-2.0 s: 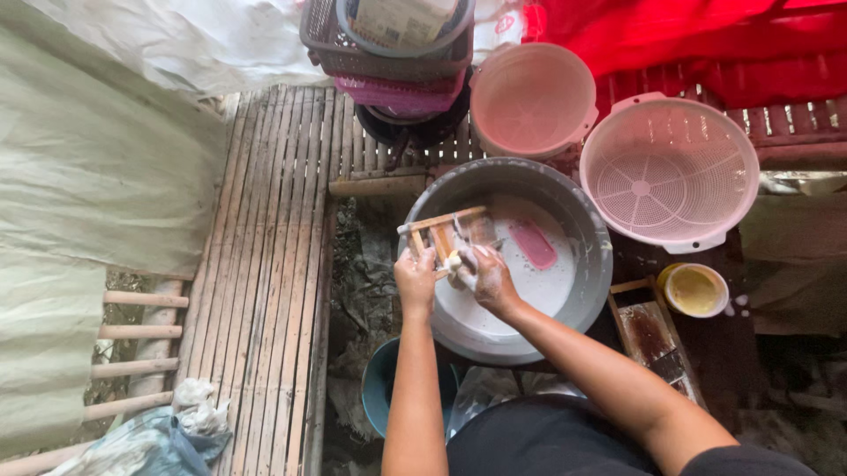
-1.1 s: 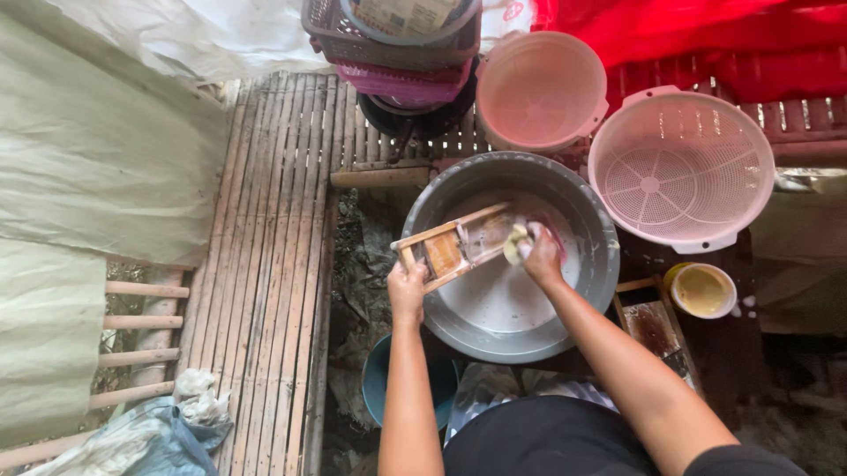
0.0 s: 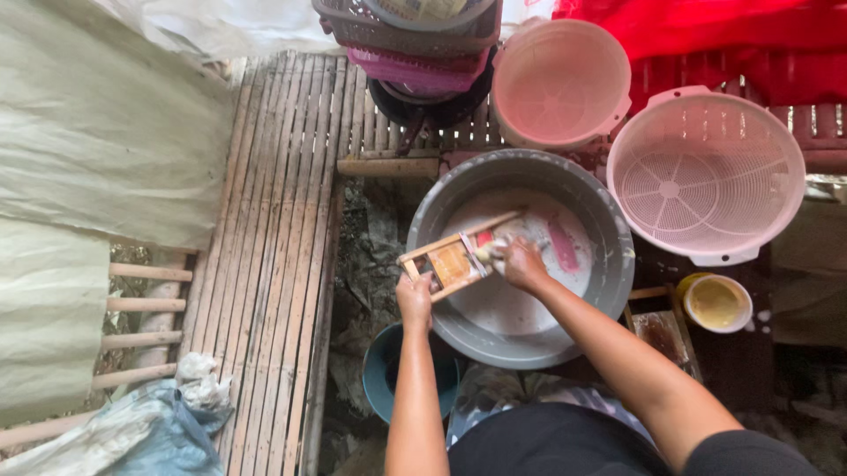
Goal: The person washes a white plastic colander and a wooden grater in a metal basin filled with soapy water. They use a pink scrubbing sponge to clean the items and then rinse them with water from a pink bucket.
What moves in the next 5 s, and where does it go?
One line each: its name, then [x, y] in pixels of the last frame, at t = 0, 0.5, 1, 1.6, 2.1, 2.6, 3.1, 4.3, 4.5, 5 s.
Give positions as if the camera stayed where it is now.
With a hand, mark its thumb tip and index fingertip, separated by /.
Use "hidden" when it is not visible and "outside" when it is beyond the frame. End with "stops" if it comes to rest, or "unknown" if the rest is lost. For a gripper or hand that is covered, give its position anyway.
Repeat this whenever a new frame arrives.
round yellow sponge: [491, 251] [494, 253] [496, 256] [502, 250] [529, 244] [499, 246] [535, 233] [496, 241] [498, 236] [540, 227]
right hand: [492, 267]/[490, 255] [498, 264]/[489, 254] [503, 265]/[493, 259] [509, 256]/[502, 251] [526, 258]/[526, 247] [498, 253]/[501, 239] [529, 232]/[535, 222] [500, 249]/[498, 242] [504, 237]/[508, 225] [538, 224]/[547, 207]

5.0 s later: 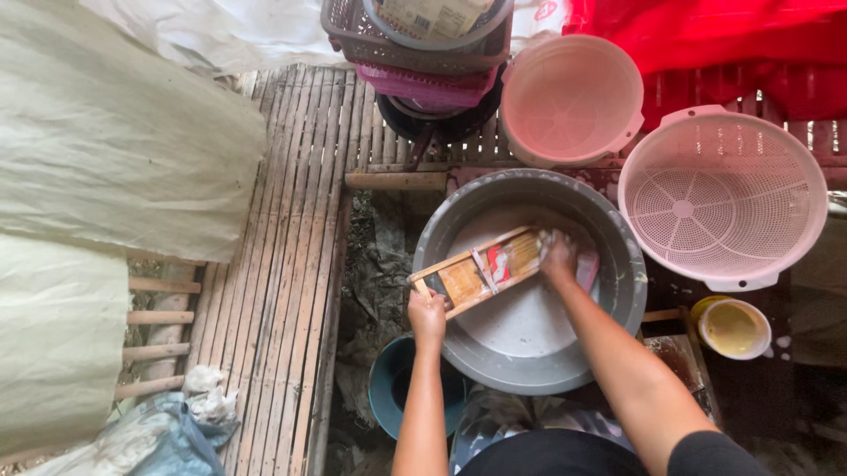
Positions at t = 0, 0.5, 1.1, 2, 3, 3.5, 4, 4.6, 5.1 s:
light wooden grater with red label: [484, 270] [489, 273] [484, 299] [498, 275] [471, 255] [491, 169] [516, 158] [570, 123] [563, 120]
round yellow sponge: [547, 245] [571, 240] [555, 248] [464, 302] [556, 320] [552, 321] [543, 334] [576, 281] [645, 252]
left hand: [442, 296]/[434, 292] [435, 287]/[436, 280] [394, 292]/[399, 279] [426, 286]/[445, 281] [461, 294]/[445, 261] [436, 216]/[442, 219] [500, 167]/[500, 161] [544, 156]/[538, 142] [664, 359]/[671, 354]
right hand: [545, 241]/[554, 224] [565, 233]/[580, 221] [558, 258]/[551, 251] [465, 321]/[459, 307] [550, 323]/[547, 310] [557, 331]/[553, 321] [539, 350]/[543, 340] [574, 309]/[574, 287] [645, 255]/[639, 238]

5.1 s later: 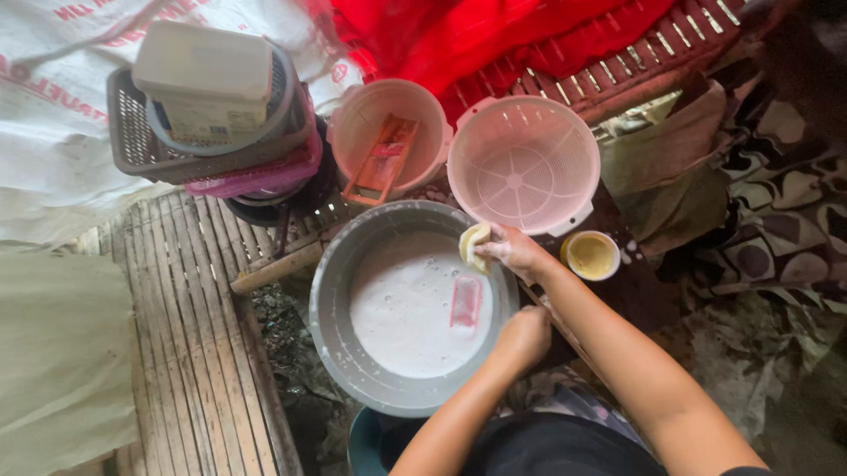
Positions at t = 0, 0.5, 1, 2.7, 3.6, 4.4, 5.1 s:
dark stained wooden grater: [572, 337] [580, 332] [574, 322] [364, 312] [390, 316] [389, 317] [386, 307]
round yellow sponge: [475, 246] [542, 233] [578, 247] [576, 257] [464, 277] [434, 354] [278, 348]
left hand: [541, 320]/[546, 313] [539, 275]/[533, 270] [528, 272]/[524, 270] [324, 342]/[309, 332] [334, 366]/[350, 351] [329, 363]/[342, 336] [339, 304]/[337, 284]
right hand: [476, 250]/[467, 237] [552, 232]/[547, 218] [577, 257]/[581, 244] [568, 250]/[574, 237] [470, 286]/[467, 270] [417, 348]/[413, 339] [285, 339]/[291, 325]

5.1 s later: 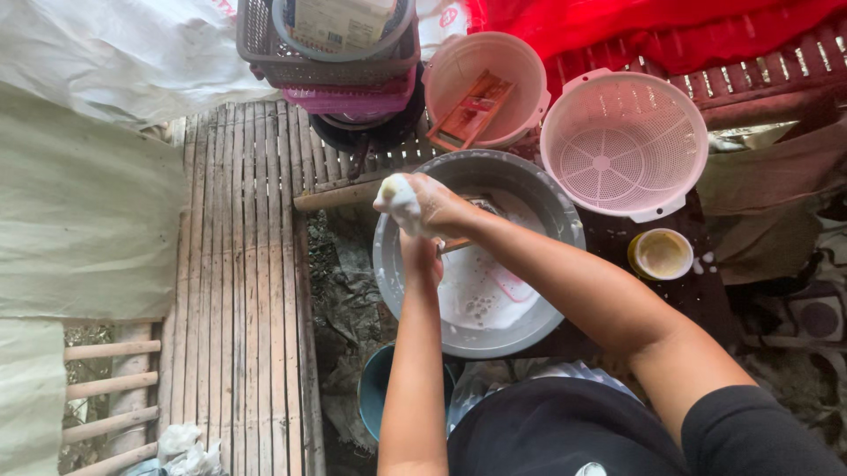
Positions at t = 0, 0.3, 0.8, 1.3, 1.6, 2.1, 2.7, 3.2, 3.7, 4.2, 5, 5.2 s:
dark stained wooden grater: [462, 225] [461, 232] [416, 240] [441, 224] [450, 226] [450, 242] [440, 248] [433, 243] [454, 246] [452, 256] stops
round yellow sponge: [394, 194] [415, 187] [508, 239] [406, 230] [410, 211] [397, 194] [452, 170] [514, 245] stops
pink scrubbing brush: [508, 282] [508, 282] [508, 282] [508, 282] [508, 282] [508, 282] [508, 282] [482, 289] [441, 272] [461, 260] [435, 278] [468, 244]
left hand: [423, 206]/[421, 193] [429, 212]/[427, 203] [396, 239]/[378, 222] [394, 237]/[406, 231] [398, 234]/[406, 223] [432, 243]/[415, 223] [412, 244]/[402, 231] [389, 251]/[386, 242] [398, 271]/[410, 262] [396, 271]/[406, 265] [382, 279]/[399, 268] [384, 278]/[400, 267]
right hand: [380, 211]/[386, 204] [408, 208]/[407, 192] [496, 269]/[501, 250] [411, 249]/[411, 229] [405, 229]/[403, 206] [371, 180]/[395, 208] [443, 176]/[433, 168] [480, 301]/[465, 287] [453, 289]/[445, 267] [451, 279]/[455, 272] [449, 293]/[439, 282] [457, 272]/[448, 256]

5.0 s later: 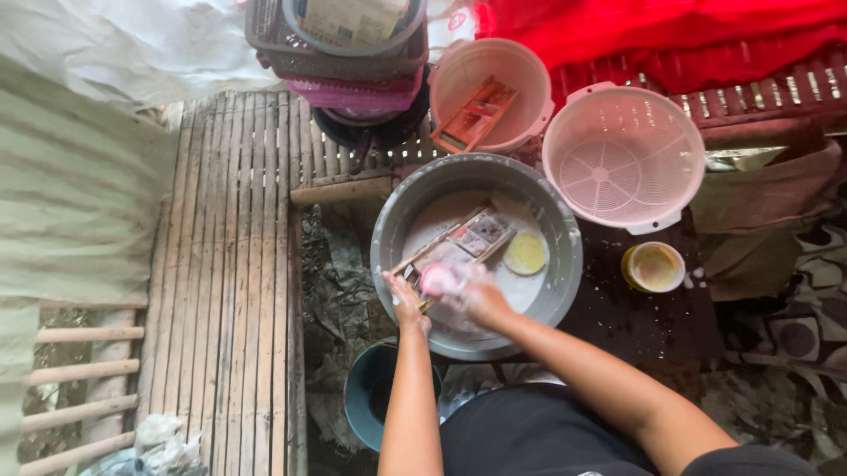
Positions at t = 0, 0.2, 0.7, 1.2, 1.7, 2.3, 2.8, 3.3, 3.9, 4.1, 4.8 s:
dark stained wooden grater: [453, 254] [455, 257] [455, 249] [454, 254] [454, 255] [460, 254] [455, 258] [435, 263] stops
pink scrubbing brush: [441, 279] [478, 248] [434, 262] [456, 238] [456, 227] [414, 264] [458, 233] [504, 231] [465, 231] [456, 235] [449, 240]
left hand: [384, 277]/[401, 267] [386, 276]/[402, 266] [388, 273]/[405, 265] [388, 276]/[404, 260] [388, 274]/[406, 259] [391, 275]/[409, 263] [399, 274]/[409, 267] [392, 276]/[397, 275] [404, 284]/[395, 274] stops
right hand: [451, 296]/[443, 284] [462, 275]/[454, 258] [442, 279]/[440, 267] [439, 253]/[435, 236] [446, 231]/[447, 226] [420, 274]/[412, 260] [458, 238]/[455, 230] [492, 244]/[500, 230] [466, 239]/[460, 234] [455, 250]/[453, 233] [463, 233]/[455, 226]

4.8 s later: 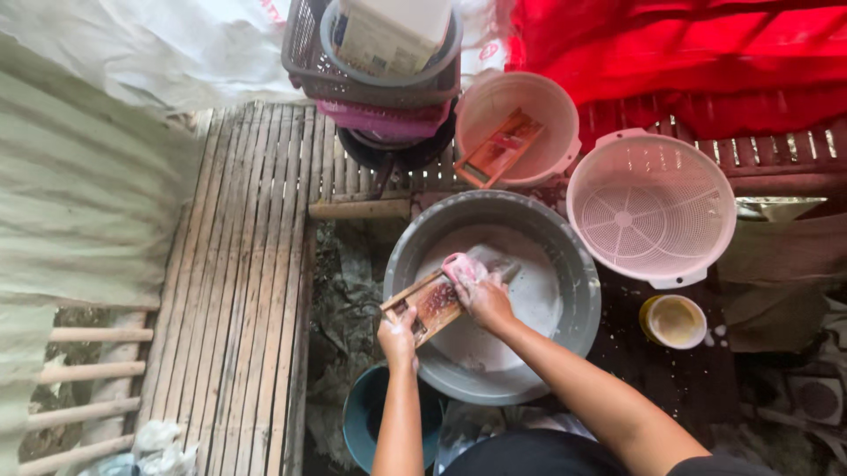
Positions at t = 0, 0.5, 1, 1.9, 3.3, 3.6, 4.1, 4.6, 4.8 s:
pink scrubbing brush: [462, 270] [500, 258] [473, 260] [500, 273] [458, 252] [452, 262] [510, 268] [486, 265] [448, 286]
right hand: [476, 262]/[468, 255] [477, 254]/[470, 251] [468, 270]/[464, 258] [498, 282]/[494, 265] [478, 254]/[461, 242] [465, 272]/[451, 256] [499, 291]/[503, 283] [476, 296]/[474, 277] [463, 306]/[459, 287]

